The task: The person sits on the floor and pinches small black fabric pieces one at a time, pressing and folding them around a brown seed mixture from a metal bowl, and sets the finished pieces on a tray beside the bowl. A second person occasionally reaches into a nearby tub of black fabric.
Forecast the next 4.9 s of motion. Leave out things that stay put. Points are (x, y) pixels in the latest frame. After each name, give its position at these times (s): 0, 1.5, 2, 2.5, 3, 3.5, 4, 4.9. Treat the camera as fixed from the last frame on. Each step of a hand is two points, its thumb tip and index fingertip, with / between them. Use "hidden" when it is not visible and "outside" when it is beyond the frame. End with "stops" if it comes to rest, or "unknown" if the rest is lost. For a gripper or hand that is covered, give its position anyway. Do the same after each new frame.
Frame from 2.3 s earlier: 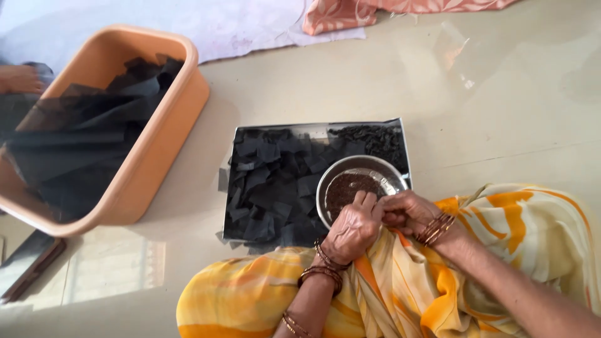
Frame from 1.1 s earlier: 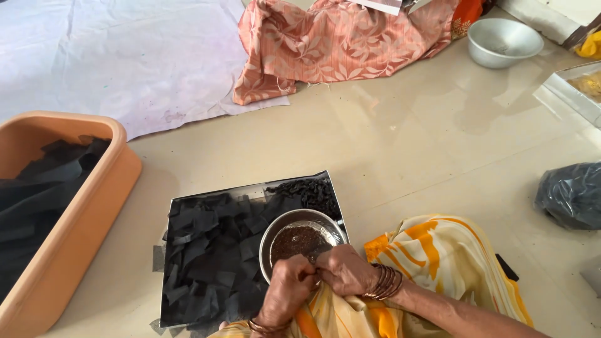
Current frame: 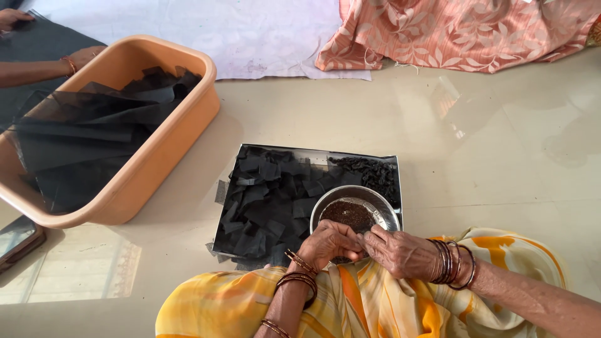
small black fabric piece: (362, 241) (359, 229) (364, 243) (359, 234) (362, 253) (359, 251) (355, 240) (362, 220)
left hand: (357, 245)/(358, 244) (348, 239)/(352, 232) (359, 246)/(361, 243) (354, 234)/(355, 238) (359, 253)/(361, 253) (355, 255)/(357, 257) (349, 239)/(348, 243) (359, 229)/(361, 223)
right hand: (383, 258)/(367, 239) (362, 227)/(362, 234) (379, 258)/(365, 236) (364, 236)/(364, 229) (381, 265)/(366, 249) (379, 266)/(379, 252) (362, 234)/(366, 246) (366, 217)/(370, 228)

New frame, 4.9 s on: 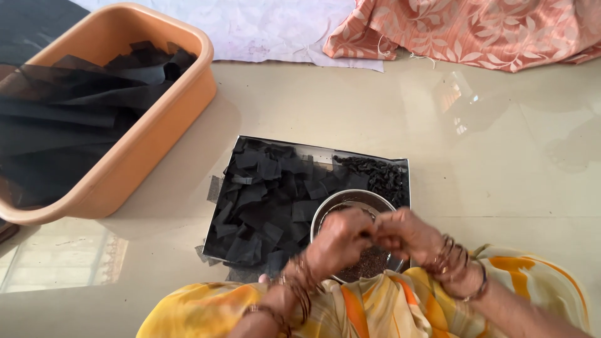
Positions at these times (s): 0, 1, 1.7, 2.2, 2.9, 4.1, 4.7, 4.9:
small black fabric piece: (372, 231) (364, 156) hidden hidden hidden hidden hidden hidden
small black fabric piece: hidden (344, 202) (310, 219) (324, 222) (339, 221) (346, 229) stops
left hand: (369, 242)/(372, 236) (331, 197)/(329, 192) (300, 207)/(301, 207) (316, 214)/(315, 207) (325, 222)/(330, 210) (335, 226)/(342, 225) (334, 227)/(339, 221) (333, 225)/(338, 220)
right hand: (375, 227)/(379, 239) (365, 158)/(374, 163) (373, 225)/(372, 220) (334, 242)/(330, 235) (361, 223)/(344, 216) (357, 230)/(358, 229) (365, 228)/(357, 223) (363, 232)/(354, 224)

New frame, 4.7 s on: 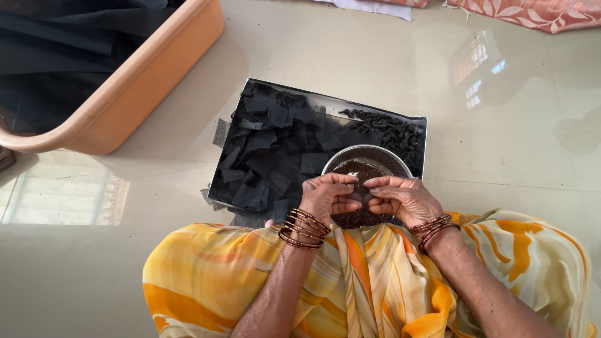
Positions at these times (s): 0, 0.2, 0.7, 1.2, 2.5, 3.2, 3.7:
small black fabric piece: (362, 192) (360, 192) (361, 193) (363, 194) (358, 191) (376, 191) (383, 191)
left hand: (347, 186)/(353, 180) (346, 183)/(352, 179) (354, 198)/(357, 186) (355, 195)/(359, 186) (353, 186)/(347, 182) (370, 191)/(370, 188) (378, 191)/(378, 192)
right hand: (379, 189)/(370, 185) (378, 193)/(368, 184) (371, 193)/(365, 188) (368, 195)/(366, 192) (362, 192)/(360, 190) (382, 190)/(381, 187) (386, 194)/(387, 190)

